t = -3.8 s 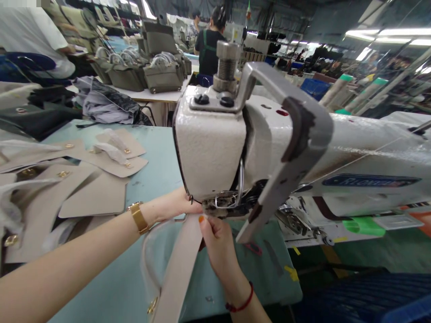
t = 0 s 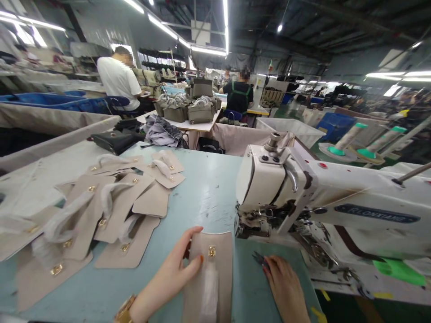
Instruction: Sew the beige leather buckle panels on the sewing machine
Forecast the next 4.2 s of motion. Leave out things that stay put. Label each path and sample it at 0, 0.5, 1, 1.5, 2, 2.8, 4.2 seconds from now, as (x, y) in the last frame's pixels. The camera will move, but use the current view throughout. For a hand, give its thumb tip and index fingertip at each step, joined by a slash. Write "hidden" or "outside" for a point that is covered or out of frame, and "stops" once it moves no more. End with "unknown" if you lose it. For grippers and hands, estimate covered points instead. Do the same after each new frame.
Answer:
beige leather buckle panel with wrapped handle: (209, 283) (211, 275) (210, 273) (210, 275) (212, 274) (211, 273) (202, 257)
pink thread snips: (264, 264) (248, 261) (222, 241) (221, 241) (219, 244) (232, 243) (252, 292)
left hand: (198, 254)/(201, 230) (204, 236)/(208, 239) (203, 245)/(205, 252) (204, 246)/(205, 255) (204, 257)/(204, 266) (196, 248)/(201, 257) (231, 292)/(242, 277)
right hand: (266, 269)/(266, 259) (246, 261)/(244, 249) (223, 243)/(223, 237) (224, 242)/(222, 239) (220, 244)/(219, 241) (228, 245)/(228, 239) (246, 289)/(235, 284)

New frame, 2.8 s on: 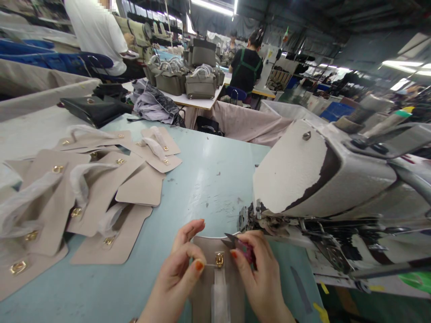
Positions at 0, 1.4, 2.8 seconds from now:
beige leather buckle panel with wrapped handle: (218, 287) (204, 261) (206, 265)
pink thread snips: (242, 248) (265, 304) (285, 297)
left hand: (199, 255)/(204, 265) (239, 302)/(252, 285) (206, 317)/(215, 296)
right hand: (239, 250)/(238, 242) (259, 303)/(242, 290) (286, 302)/(279, 286)

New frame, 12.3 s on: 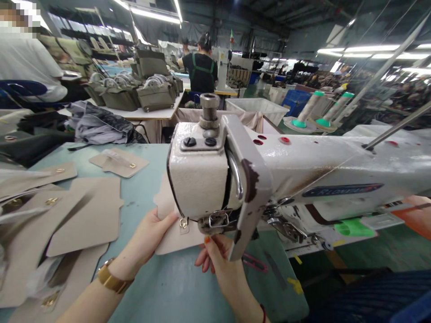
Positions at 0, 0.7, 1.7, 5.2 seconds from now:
beige leather buckle panel with wrapped handle: (176, 217) (174, 217) (171, 213) (173, 252)
left hand: (182, 210)/(182, 207) (185, 232)/(181, 244) (183, 221)/(176, 236) (174, 286)/(173, 258)
right hand: (208, 234)/(200, 253) (204, 237)/(195, 252) (198, 226)/(187, 246) (233, 249)/(222, 251)

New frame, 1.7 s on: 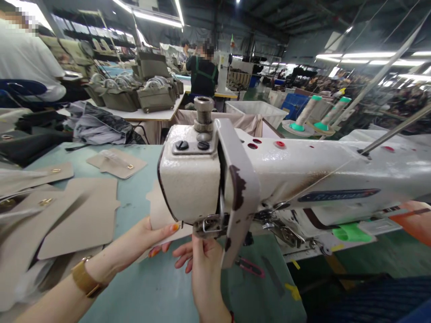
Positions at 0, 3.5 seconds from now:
beige leather buckle panel with wrapped handle: (167, 215) (168, 255)
left hand: (179, 225)/(171, 240) (168, 291)/(168, 262)
right hand: (194, 229)/(182, 249) (229, 254)/(218, 255)

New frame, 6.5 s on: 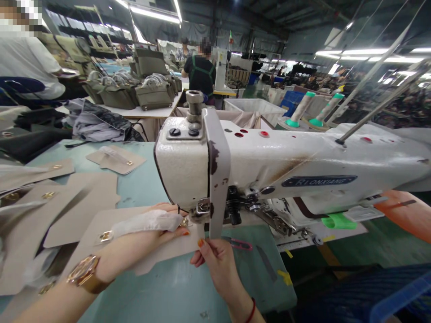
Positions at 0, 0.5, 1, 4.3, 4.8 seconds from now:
beige leather buckle panel with wrapped handle: (140, 233) (144, 224) (138, 218) (158, 268) (158, 254)
right hand: (201, 238)/(193, 261) (199, 225)/(195, 248) (198, 219)/(193, 239) (206, 235)/(198, 236) (191, 225)/(181, 238)

